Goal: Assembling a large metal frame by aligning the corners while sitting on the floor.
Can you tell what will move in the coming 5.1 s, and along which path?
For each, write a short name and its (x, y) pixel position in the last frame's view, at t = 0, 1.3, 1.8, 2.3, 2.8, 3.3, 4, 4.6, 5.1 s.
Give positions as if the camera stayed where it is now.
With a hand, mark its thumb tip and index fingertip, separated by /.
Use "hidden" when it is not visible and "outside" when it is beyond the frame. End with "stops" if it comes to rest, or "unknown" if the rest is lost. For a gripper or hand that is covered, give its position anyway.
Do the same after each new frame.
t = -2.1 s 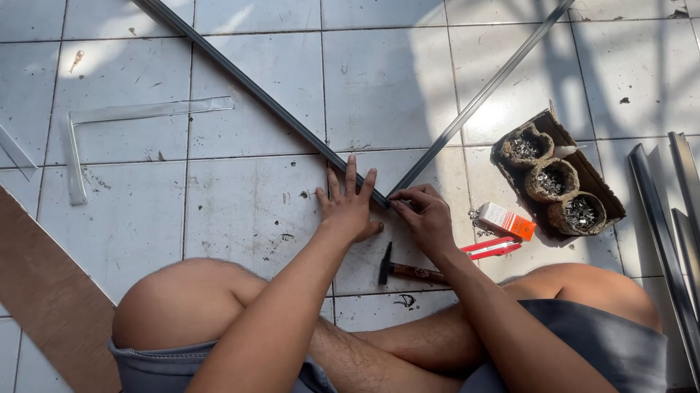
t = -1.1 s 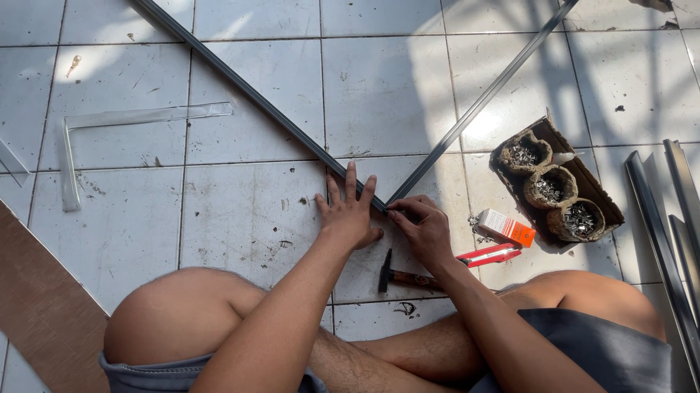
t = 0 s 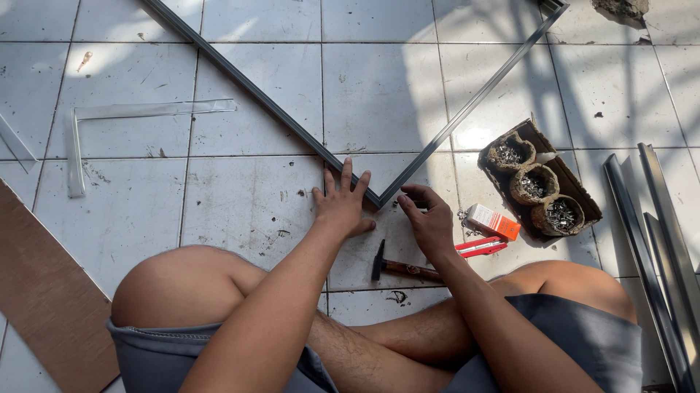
small hammer with wooden handle: (405, 269) (405, 269) (405, 269) (405, 269) (405, 269) (405, 269) (408, 213) (389, 226) (388, 226)
left hand: (371, 226)/(366, 176) (376, 260)/(377, 215) (369, 254)/(367, 207) (368, 249)/(365, 196) (365, 249)/(365, 198) (358, 240)/(365, 196) (333, 242)/(346, 206) stops
right hand: (400, 194)/(402, 185) (399, 201)/(396, 193) (384, 205)/(380, 200) (383, 204)/(380, 198) (382, 204)/(380, 197) (385, 237)/(392, 222) (405, 233)/(402, 199) (385, 243)/(370, 210) (383, 239)/(367, 209)

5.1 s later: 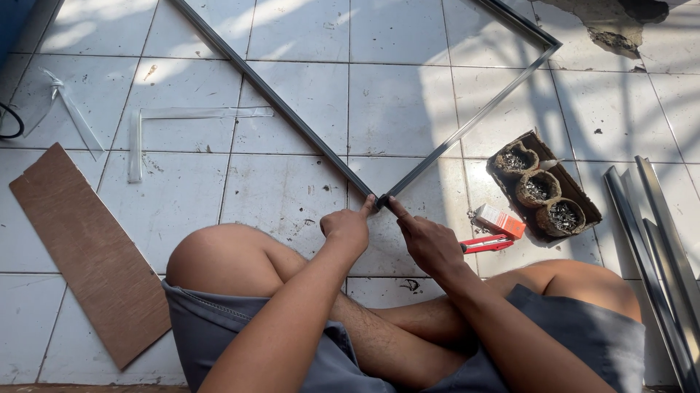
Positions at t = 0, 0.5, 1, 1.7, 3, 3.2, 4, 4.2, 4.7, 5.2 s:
small hammer with wooden handle: (407, 216) (409, 213) (411, 211) (411, 214) (411, 216) (410, 217) (405, 262) (404, 271) stops
left hand: (355, 231)/(369, 200) (353, 232)/(369, 200) (353, 234)/(369, 202) (354, 234)/(370, 201) (354, 236)/(370, 201) (354, 236)/(370, 201) (361, 232)/(378, 204) (364, 234)/(380, 211) (365, 235)/(372, 220) (361, 228)/(369, 196)
right hand: (403, 223)/(390, 196) (404, 218)/(394, 189) (406, 219)/(397, 190) (403, 220)/(397, 192) (402, 220)/(395, 191) (401, 221)/(393, 194) (401, 273)/(401, 261) (437, 241)/(434, 237) (479, 228)/(473, 226) (465, 215)/(468, 211)

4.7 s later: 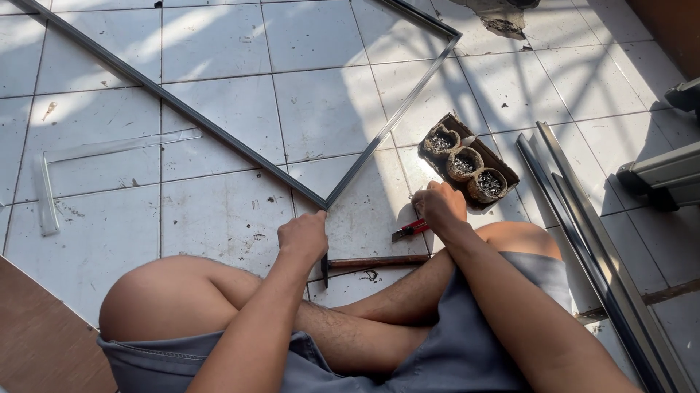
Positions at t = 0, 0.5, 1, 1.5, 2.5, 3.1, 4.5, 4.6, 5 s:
small hammer with wooden handle: (366, 263) (366, 263) (366, 263) (366, 263) (366, 263) (366, 263) (372, 208) (369, 206) (357, 208)
left hand: (317, 236)/(321, 221) (309, 229)/(312, 197) (312, 228)/(317, 198) (315, 225)/(317, 196) (316, 225)/(318, 196) (316, 225)/(318, 196) (312, 242)/(321, 203) (311, 238)/(319, 202) (306, 233)/(314, 198)
right hand: (420, 207)/(415, 206) (405, 198)/(407, 193) (341, 203)/(342, 197) (340, 191)/(335, 185) (331, 196)/(328, 168) (332, 194)/(333, 166) (364, 214)/(366, 201) (362, 211)/(362, 197) (351, 213)/(338, 189)

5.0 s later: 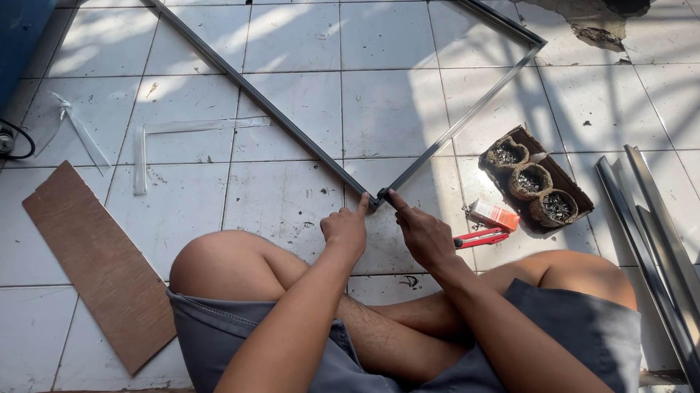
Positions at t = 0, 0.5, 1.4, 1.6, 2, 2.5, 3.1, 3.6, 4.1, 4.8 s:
small hammer with wooden handle: (407, 213) (404, 207) (405, 214) (407, 205) (403, 215) (403, 215) (402, 214) (406, 219) (397, 261) (400, 262)
left hand: (353, 230)/(365, 197) (351, 232)/(365, 196) (351, 232)/(364, 196) (351, 233)/(364, 197) (351, 233)/(364, 196) (352, 233)/(364, 197) (352, 232)/(364, 196) (353, 229)/(364, 197) (361, 236)/(365, 232) (353, 192)/(329, 188)
right hand: (401, 218)/(391, 192) (398, 209)/(388, 184) (397, 217)/(388, 194) (400, 210)/(396, 182) (394, 218)/(385, 195) (393, 219)/(385, 195) (393, 214)/(383, 192) (393, 219)/(387, 206) (374, 264)/(377, 263) (399, 196)/(411, 173)

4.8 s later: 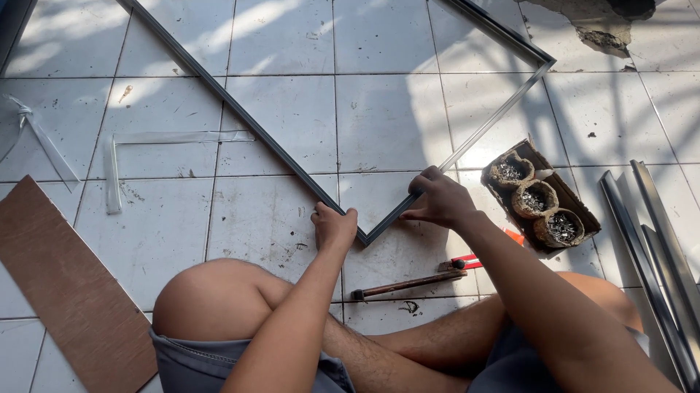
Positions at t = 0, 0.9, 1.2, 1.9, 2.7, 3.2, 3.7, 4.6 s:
large dark metal frame: (342, 85) (353, 65) (351, 65) (303, 67) (304, 77) (299, 90) (305, 90) (298, 99)
small orange and white box: (512, 237) (512, 237) (512, 237) (512, 237) (512, 237) (512, 237) (504, 224) (506, 223)
left hand: (351, 214)/(324, 207) (334, 188)/(320, 177) (346, 198)/(327, 199) (314, 196)/(283, 201) (330, 196)/(296, 189) (373, 252)/(370, 215) (377, 256)/(372, 231) (370, 260)/(371, 239)
right hand: (400, 218)/(413, 192) (380, 196)/(382, 174) (439, 179)/(452, 165) (380, 206)/(384, 191) (375, 217)/(384, 211) (451, 232)/(447, 222) (501, 226)/(515, 205) (484, 238)/(482, 238)

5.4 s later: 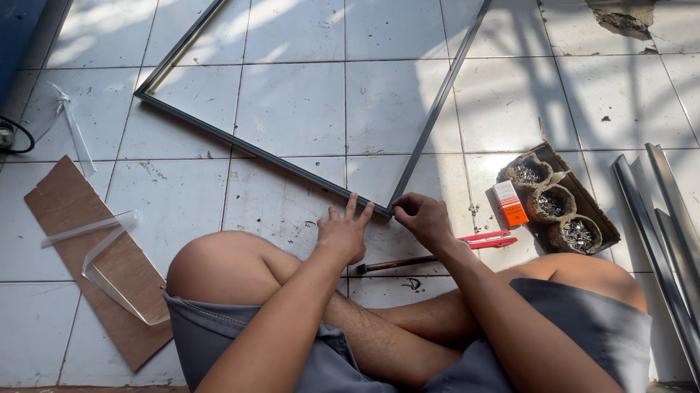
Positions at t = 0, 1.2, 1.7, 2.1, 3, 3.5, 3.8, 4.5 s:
small hammer with wooden handle: (399, 263) (399, 263) (399, 263) (399, 263) (399, 263) (399, 263) (399, 263) (430, 223)
right hand: (396, 207)/(392, 201) (390, 217)/(389, 200) (397, 206)/(395, 201) (397, 211)/(394, 207) (395, 212)/(392, 207) (396, 210)/(393, 201) (393, 231)/(396, 235) (420, 227)/(418, 211)

